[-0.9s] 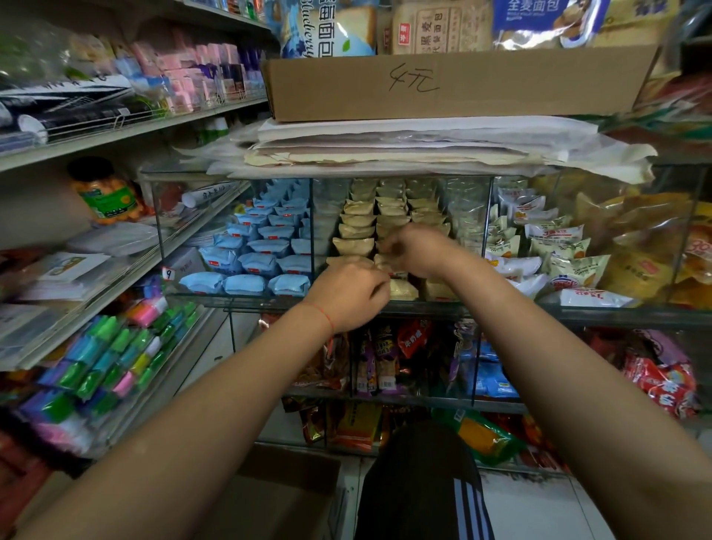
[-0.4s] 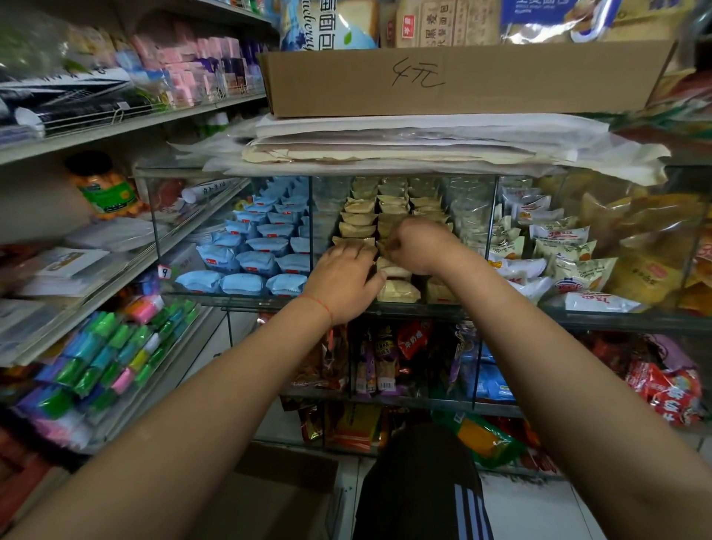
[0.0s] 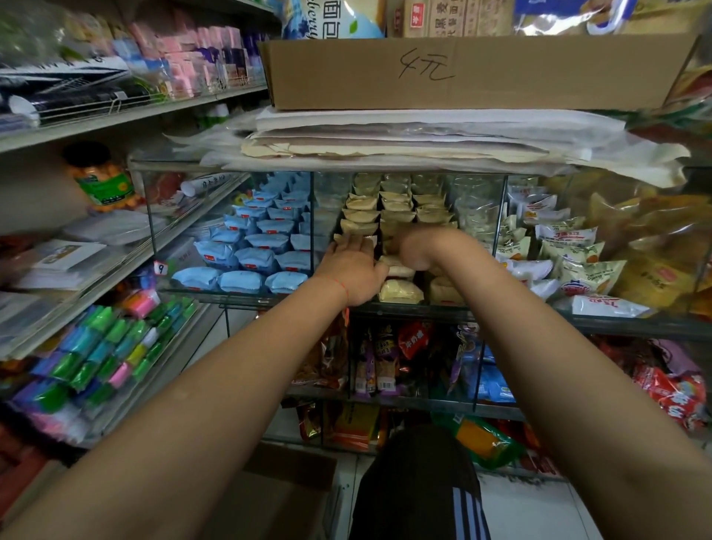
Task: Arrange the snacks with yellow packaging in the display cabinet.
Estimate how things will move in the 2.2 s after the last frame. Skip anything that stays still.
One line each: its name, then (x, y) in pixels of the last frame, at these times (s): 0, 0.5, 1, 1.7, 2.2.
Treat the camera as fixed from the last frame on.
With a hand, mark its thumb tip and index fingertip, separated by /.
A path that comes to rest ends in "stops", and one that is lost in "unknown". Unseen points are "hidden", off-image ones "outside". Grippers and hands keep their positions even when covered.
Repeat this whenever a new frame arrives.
left hand: (381, 260)/(367, 236) (380, 262)/(364, 250) (389, 252)/(365, 243) (384, 255)/(367, 230) (385, 256)/(368, 231)
right hand: (412, 252)/(402, 256) (408, 230)/(392, 223) (383, 227)/(360, 219) (377, 210)/(378, 206) (406, 218)/(420, 219)

